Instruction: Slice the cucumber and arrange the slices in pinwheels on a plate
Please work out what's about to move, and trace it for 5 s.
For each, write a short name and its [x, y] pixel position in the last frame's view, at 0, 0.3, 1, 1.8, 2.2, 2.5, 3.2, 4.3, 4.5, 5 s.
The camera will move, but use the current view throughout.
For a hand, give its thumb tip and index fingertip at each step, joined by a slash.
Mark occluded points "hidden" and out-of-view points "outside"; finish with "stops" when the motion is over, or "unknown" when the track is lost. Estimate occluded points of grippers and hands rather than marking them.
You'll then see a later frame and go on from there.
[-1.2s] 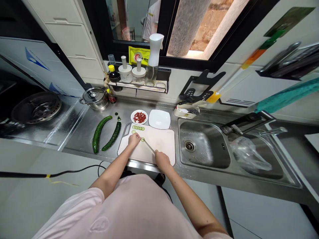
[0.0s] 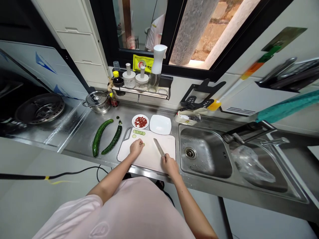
kitchen knife: [160, 149] [159, 149] [160, 148] [160, 148] [160, 147] [161, 147] [158, 150] [151, 153] stops
round cucumber slice: [143, 144] [136, 138] stops
round cucumber slice: [144, 133] [144, 133] [144, 133] [144, 133] [145, 142] [144, 143] stops
left hand: [143, 144]/[142, 144] [136, 138]/[135, 137] [135, 137]/[134, 135] [143, 133]/[143, 133] [145, 142]/[144, 141] [144, 143]/[143, 143] [141, 142]/[140, 141] stops
right hand: [163, 157]/[165, 157] [163, 157]/[164, 158] [163, 157]/[164, 158] [163, 156]/[164, 158] [164, 156]/[165, 157] [164, 156]/[165, 157] [162, 158]/[163, 159] [158, 162]/[158, 161] stops

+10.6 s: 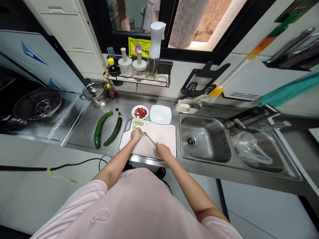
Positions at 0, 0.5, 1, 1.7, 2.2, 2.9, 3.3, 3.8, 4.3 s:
kitchen knife: [152, 141] [152, 141] [153, 142] [152, 141] [154, 143] [160, 137] stops
round cucumber slice: [145, 134] [145, 134] [145, 134] [145, 134] [145, 134] [145, 134] [145, 134] [134, 129] [135, 129]
left hand: [142, 132]/[141, 132] [142, 132]/[141, 132] [142, 132]/[141, 132] [142, 132]/[142, 132] [142, 133]/[142, 132] [145, 135]/[144, 133] [144, 134]/[144, 134] [134, 130]/[133, 129] [133, 130]/[132, 128]
right hand: [159, 148]/[157, 147] [160, 148]/[157, 147] [161, 151]/[160, 150] [160, 149]/[158, 148] [161, 151]/[161, 151] [163, 147]/[164, 143] stops

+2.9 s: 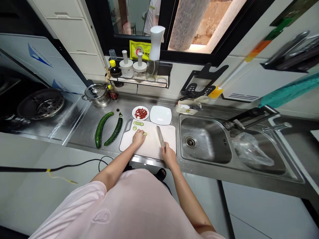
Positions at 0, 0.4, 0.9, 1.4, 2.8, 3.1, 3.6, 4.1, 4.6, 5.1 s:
kitchen knife: [160, 137] [160, 138] [160, 138] [160, 137] [160, 138] [160, 137] [159, 137] [159, 138] [152, 143] [151, 143]
round cucumber slice: [145, 134] [145, 134] [135, 129] [135, 129] hidden hidden [134, 129] stops
round cucumber slice: [143, 124] [143, 124] [143, 124] [143, 124] [142, 124] [142, 124] [145, 133] stops
left hand: [145, 135]/[144, 133] [145, 135]/[144, 134] [134, 130]/[133, 129] [133, 130]/[133, 129] [142, 125]/[142, 123] [142, 125]/[143, 123] [144, 132]/[146, 132] stops
right hand: [163, 147]/[164, 143] [163, 149]/[164, 143] [162, 148]/[163, 142] [162, 148]/[163, 142] [163, 148]/[165, 146] [163, 148]/[164, 147] [162, 148]/[164, 147] [162, 149]/[163, 148] [156, 153]/[157, 152] [156, 153]/[156, 153]

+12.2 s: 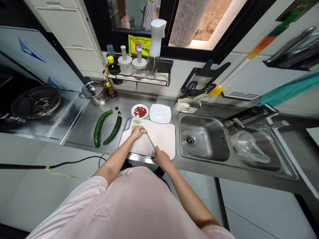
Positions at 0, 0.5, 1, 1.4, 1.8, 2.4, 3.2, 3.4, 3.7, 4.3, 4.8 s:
kitchen knife: [151, 142] [151, 141] [151, 141] [151, 142] [151, 143] [156, 144] [161, 141] stops
round cucumber slice: [145, 131] [145, 132] [145, 131] [145, 132] [145, 132] [145, 132] [139, 132] [134, 130] [132, 130] [133, 130] hidden
left hand: [144, 132]/[144, 130] [144, 132]/[144, 130] [144, 132]/[144, 130] [144, 133]/[145, 130] [144, 133]/[145, 130] [145, 132]/[145, 130] [139, 132]/[139, 131] [134, 131]/[134, 129] [132, 131]/[132, 129] [132, 130]/[132, 128] [139, 125]/[139, 121]
right hand: [156, 153]/[156, 152] [156, 153]/[156, 151] [155, 151]/[155, 150] [157, 154]/[156, 152] [157, 156]/[157, 153] [160, 154]/[161, 154] [164, 151]/[165, 151] stops

